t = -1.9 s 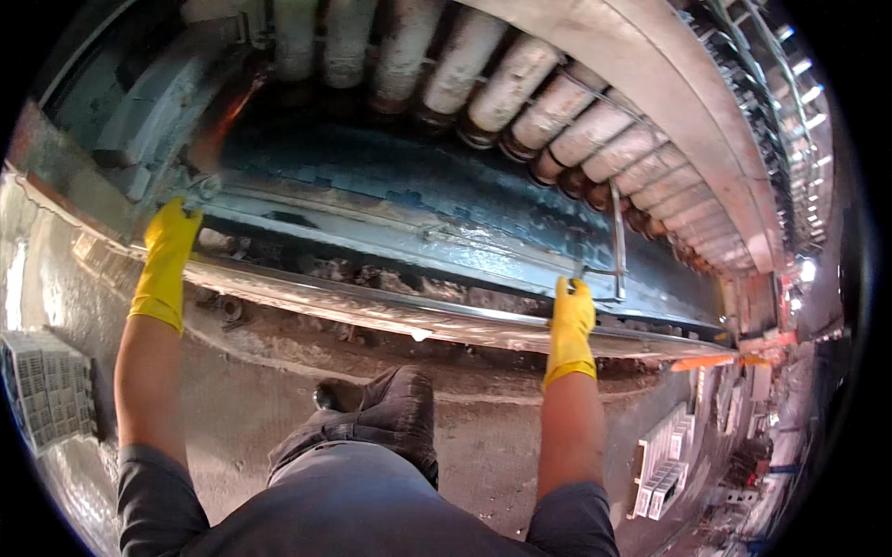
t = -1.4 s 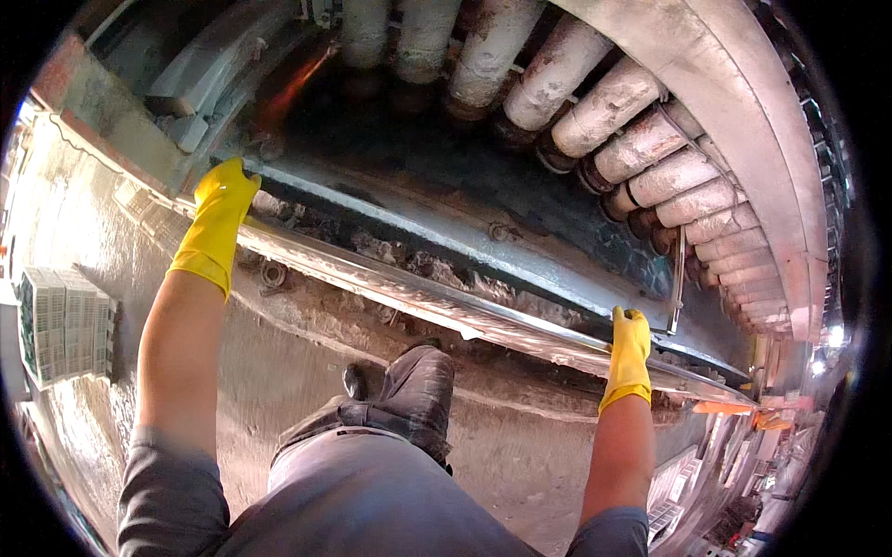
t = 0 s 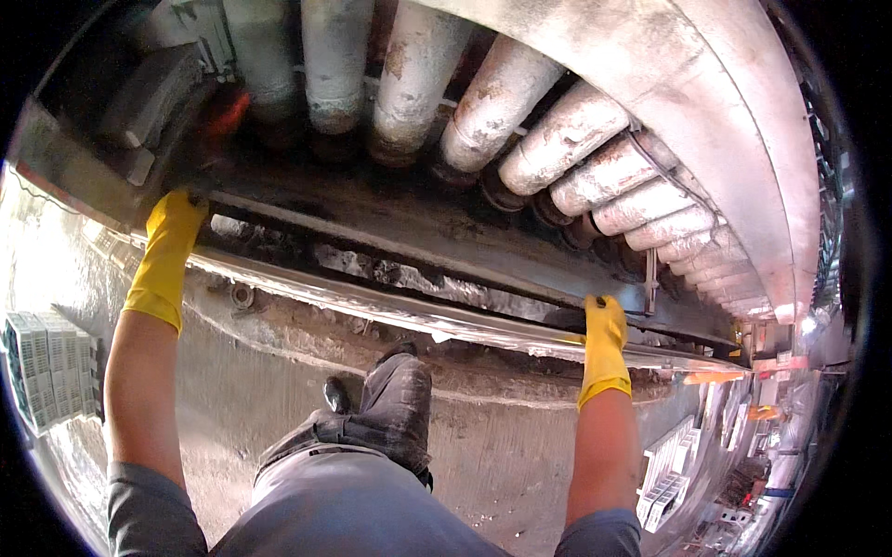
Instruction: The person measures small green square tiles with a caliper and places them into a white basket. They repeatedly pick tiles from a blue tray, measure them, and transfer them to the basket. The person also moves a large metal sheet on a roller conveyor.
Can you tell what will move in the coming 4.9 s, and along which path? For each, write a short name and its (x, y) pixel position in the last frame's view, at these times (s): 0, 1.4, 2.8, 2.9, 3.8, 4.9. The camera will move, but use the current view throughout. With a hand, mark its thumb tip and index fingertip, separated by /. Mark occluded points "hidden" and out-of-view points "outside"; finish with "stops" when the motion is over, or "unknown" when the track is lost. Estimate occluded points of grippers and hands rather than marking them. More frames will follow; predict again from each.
left hand: (200, 199)/(186, 194) (191, 233)/(176, 227) (186, 260)/(175, 252) (186, 260)/(175, 254) (190, 264)/(176, 258) (187, 227)/(176, 221)
right hand: (591, 291)/(602, 296) (582, 322)/(594, 320) (567, 360)/(578, 358) (566, 360)/(577, 360) (568, 357)/(580, 354) (585, 318)/(598, 316)

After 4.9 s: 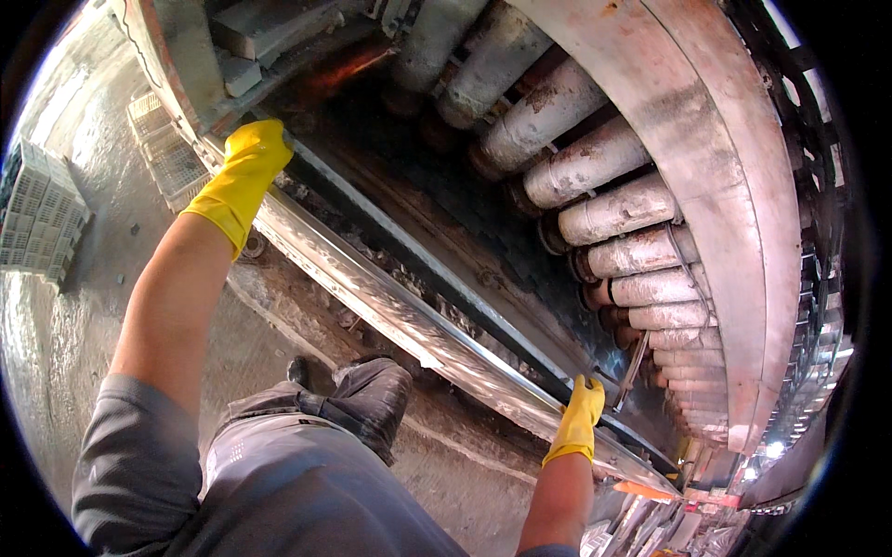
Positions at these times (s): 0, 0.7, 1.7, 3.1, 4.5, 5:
left hand: (289, 146)/(278, 136) (314, 116)/(307, 109) (301, 136)/(292, 124) (519, 381)/(532, 359) (599, 445)/(622, 439) (629, 465)/(647, 458)
right hand: (581, 374)/(590, 378) (594, 352)/(604, 358) (589, 352)/(592, 360) (538, 397)/(556, 387) outside outside

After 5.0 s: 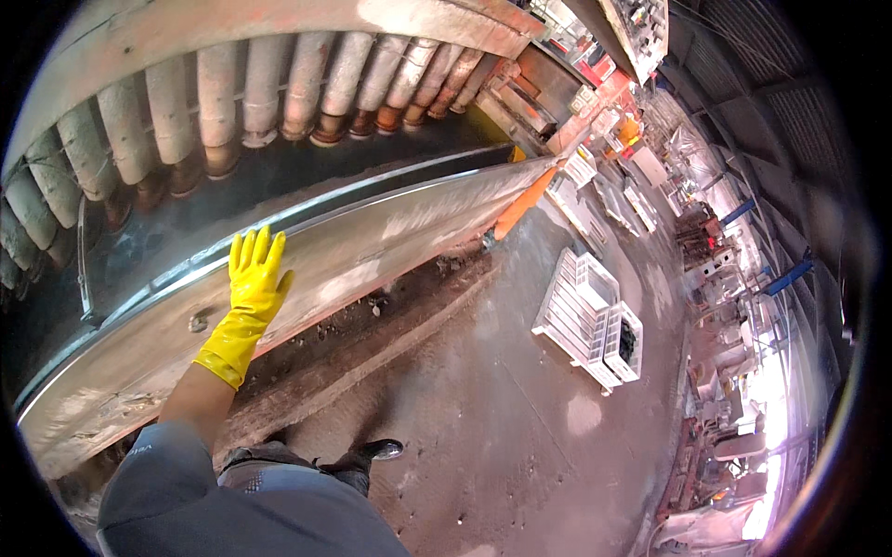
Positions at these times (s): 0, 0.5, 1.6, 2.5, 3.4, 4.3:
left hand: (284, 273)/(281, 235) (319, 227)/(307, 196) (512, 171)/(515, 150) (528, 221)/(520, 207) (488, 112)/(471, 117) (493, 119)/(482, 121)
right hand: (404, 516)/(404, 513) (510, 451)/(508, 449) (556, 348)/(553, 353) (577, 297)/(576, 301) (556, 169)/(552, 171) (519, 130)/(510, 119)

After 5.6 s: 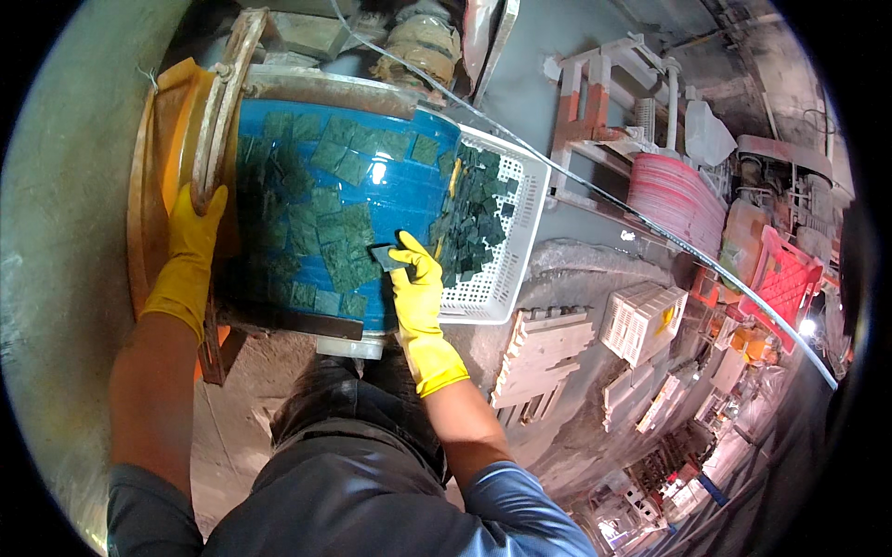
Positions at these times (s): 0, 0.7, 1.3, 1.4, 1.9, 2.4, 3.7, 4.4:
small green square tile: (389, 258) (398, 252) (438, 238) (436, 229) hidden hidden hidden hidden
left hand: (222, 193)/(202, 185) (222, 194)/(193, 183) (231, 196)/(211, 185) (231, 197)/(209, 185) (234, 201)/(217, 190) (222, 193)/(197, 183) (251, 204)/(229, 199) (240, 190)/(228, 182)
right hand: (389, 267)/(393, 257) (411, 257)/(388, 261) (441, 251)/(458, 238) (432, 246)/(455, 226) (307, 259)/(311, 209) (377, 264)/(371, 233) unknown

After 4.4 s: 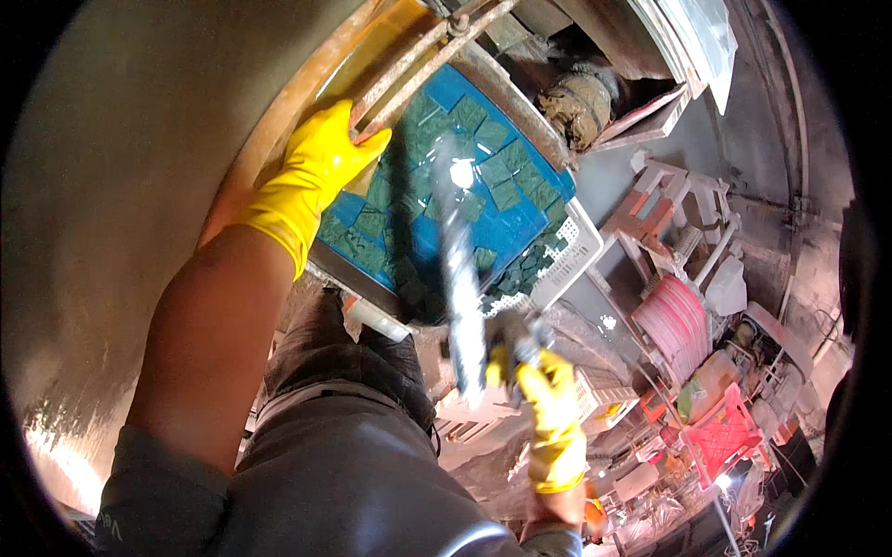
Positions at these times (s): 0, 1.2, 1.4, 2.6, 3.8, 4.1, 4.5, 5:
long metal tool with corded handle (caliper): (471, 313) (397, 404) (395, 406) (398, 408) (404, 404) (403, 403) stops
left hand: (385, 132)/(372, 114) (376, 150)/(349, 114) stops
right hand: (520, 371)/(507, 355) (424, 440)/(426, 433) (423, 440)/(423, 435) (423, 441)/(424, 435) (428, 439)/(431, 432) stops

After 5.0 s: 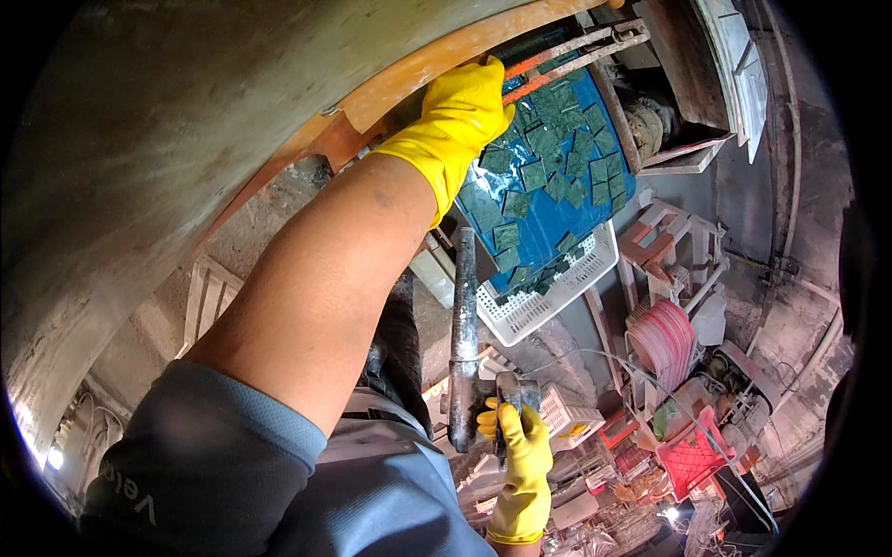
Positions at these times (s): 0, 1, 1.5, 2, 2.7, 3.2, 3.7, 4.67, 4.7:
long metal tool with corded handle (caliper): (467, 366) (481, 366) (494, 362) (495, 363) (489, 369) (489, 368) (497, 362) (524, 341) (525, 340)
left hand: (507, 103)/(491, 65) (496, 102)/(479, 57) (490, 100)/(471, 54) (488, 97)/(469, 52) (489, 92)/(473, 50) (485, 93)/(468, 49) (482, 92)/(464, 46) (474, 92)/(459, 44) (474, 92)/(458, 44)
right hand: (505, 406)/(494, 403) (512, 406)/(497, 408) (525, 400)/(509, 404) (528, 400)/(511, 401) (517, 408)/(498, 411) (516, 408)/(499, 406) (526, 402)/(508, 403) (560, 379)/(538, 383) (562, 379)/(540, 383)

